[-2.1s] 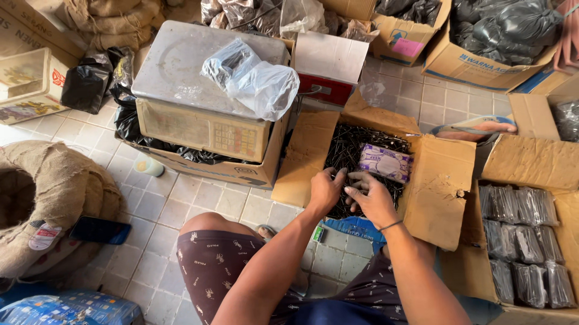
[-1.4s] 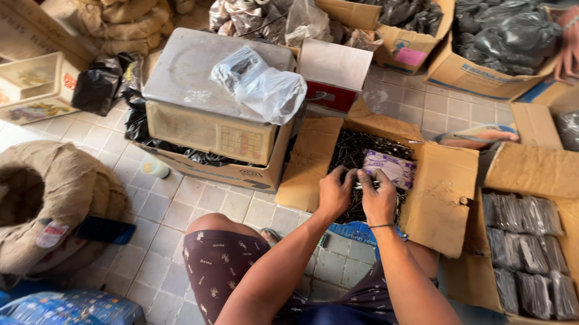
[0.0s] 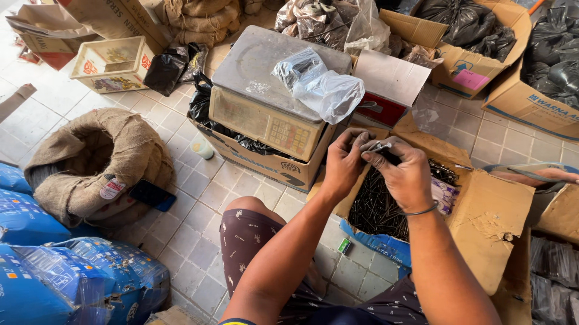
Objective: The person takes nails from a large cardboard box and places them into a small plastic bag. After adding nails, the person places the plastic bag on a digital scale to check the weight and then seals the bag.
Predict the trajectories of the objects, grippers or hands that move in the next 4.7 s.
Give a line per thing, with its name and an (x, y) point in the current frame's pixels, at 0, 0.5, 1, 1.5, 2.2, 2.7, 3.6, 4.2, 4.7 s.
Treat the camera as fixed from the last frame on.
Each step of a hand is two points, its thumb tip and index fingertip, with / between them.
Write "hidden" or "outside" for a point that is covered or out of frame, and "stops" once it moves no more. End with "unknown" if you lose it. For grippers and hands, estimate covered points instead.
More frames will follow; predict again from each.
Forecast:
small clear plastic bag: (318, 85) (313, 83) (307, 77) (311, 76) (322, 89) stops
bunch of metal nails: (376, 146) (343, 99) hidden hidden hidden hidden hidden hidden hidden
left hand: (365, 138)/(374, 141) (330, 111)/(312, 119) (326, 106)/(322, 113) (329, 103)/(321, 109) (354, 145)/(340, 147) (361, 148)/(344, 152) (380, 172)/(378, 175) (377, 176)/(374, 180) (381, 177)/(376, 180)
right hand: (360, 157)/(365, 154) (334, 105)/(334, 97) (327, 90)/(331, 90) (347, 73)/(331, 77) (375, 118)/(370, 118) (386, 115)/(381, 108) (379, 191)/(388, 187) (378, 172)/(396, 182) (383, 175)/(382, 184)

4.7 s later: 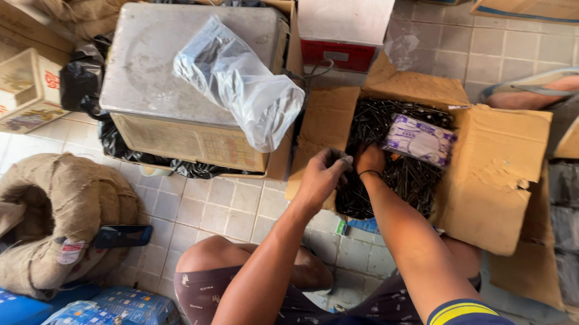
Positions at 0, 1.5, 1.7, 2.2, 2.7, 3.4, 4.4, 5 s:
small clear plastic bag: (239, 83) (239, 83) (239, 83) (239, 83) (239, 83) (239, 83) (239, 83) (221, 75)
bunch of metal nails: hidden (385, 168) (376, 163) (396, 173) (418, 178) (401, 166) (362, 143) (250, 106)
left hand: (355, 161)/(352, 163) (358, 153)/(369, 160) (352, 152)/(368, 159) (393, 183)/(390, 178) (391, 180)/(380, 173) (391, 177)/(397, 177) (343, 163)/(347, 152) (244, 116)/(247, 121)
right hand: (362, 141)/(365, 150) (380, 164)/(380, 163) (368, 165)/(368, 162) (387, 168)/(391, 165) (422, 174)/(417, 179) (407, 170)/(402, 164) (368, 153)/(362, 151) (247, 108)/(248, 103)

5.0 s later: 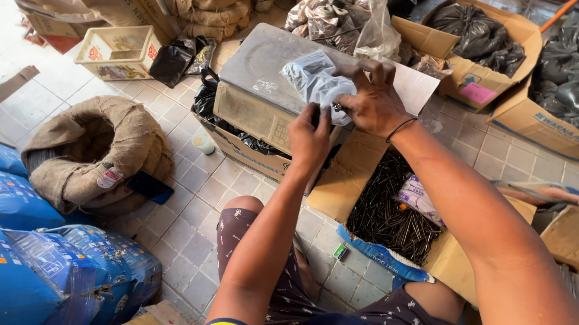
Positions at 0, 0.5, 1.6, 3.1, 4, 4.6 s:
small clear plastic bag: (320, 84) (311, 78) (327, 91) (325, 90) (330, 91) (330, 91)
left hand: (328, 113)/(325, 119) (329, 101)/(329, 117) (343, 131)/(320, 136) (327, 126)/(321, 138) (331, 131)/(326, 142) (332, 133)/(327, 143)
right hand: (335, 107)/(339, 104) (336, 83)/(326, 77) (362, 126)/(359, 120) (350, 105)/(346, 103) (403, 214)/(400, 209) (408, 220)/(418, 219)

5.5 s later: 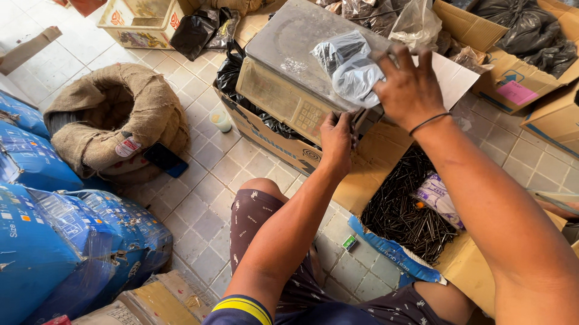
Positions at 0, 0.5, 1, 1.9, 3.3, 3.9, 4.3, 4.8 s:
small clear plastic bag: (349, 68) (355, 69) (352, 68) (359, 77) (431, 96) (445, 170) (422, 197) (415, 195)
left hand: (352, 117)/(346, 128) (356, 116)/(349, 127) (356, 114)/(350, 126) (347, 120)/(352, 120) (415, 35)/(409, 25) (434, 135)/(445, 144) (414, 176)/(418, 177) (407, 174)/(408, 173)
right hand: (385, 87)/(378, 74) (397, 69)/(393, 72) (369, 92)/(382, 81) (418, 101)/(424, 94) (512, 31)/(508, 23) (502, 165)/(496, 161) (458, 196)/(452, 189) (399, 223)/(421, 201)

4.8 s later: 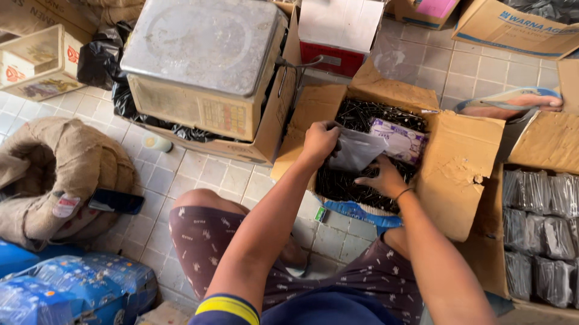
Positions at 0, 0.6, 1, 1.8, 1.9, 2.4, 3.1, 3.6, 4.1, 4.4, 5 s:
small clear plastic bag: (355, 150) (343, 153) (322, 141) (320, 158) (319, 160) (315, 160) (313, 155) (316, 158) (314, 158) (315, 160) (307, 161)
left hand: (336, 133)/(340, 132) (341, 178)/(335, 147) (318, 155)/(319, 157) (300, 153)/(309, 143) (295, 152)/(305, 150) (291, 147)/(296, 144) (319, 159)/(310, 155) (318, 149)/(311, 157) (308, 141)/(307, 151) (325, 167)/(316, 160) (313, 140)/(308, 153)
right hand: (350, 183)/(368, 152) (356, 159)/(356, 165) (322, 143)/(332, 162) (327, 146)/(321, 139) (327, 146)/(321, 143) (321, 160)/(325, 137) (318, 145)/(323, 146) (316, 161)/(322, 152) (315, 156)/(323, 153) (316, 157)/(320, 156) (321, 163)/(320, 162)

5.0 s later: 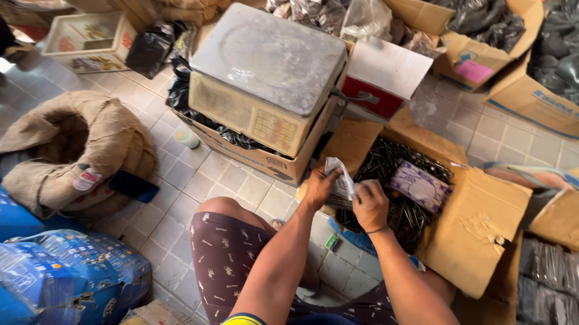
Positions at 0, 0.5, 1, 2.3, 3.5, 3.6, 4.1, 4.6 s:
small clear plastic bag: (339, 184) (342, 185) (343, 177) (348, 183) (351, 189) (351, 189) (347, 188) (350, 182)
left hand: (351, 166)/(344, 177) (356, 172)/(350, 179) (347, 163)/(345, 167) (350, 174)/(348, 166) (347, 193)/(346, 192) (347, 181)/(349, 183) (347, 181)/(345, 180) (350, 179)/(349, 176)
right hand: (353, 189)/(354, 189) (350, 186)/(351, 190) (344, 181)/(346, 181) (347, 177)/(353, 176) (355, 176)/(351, 173) (354, 177)/(350, 174) (353, 173)/(352, 170) (344, 176)/(348, 173)

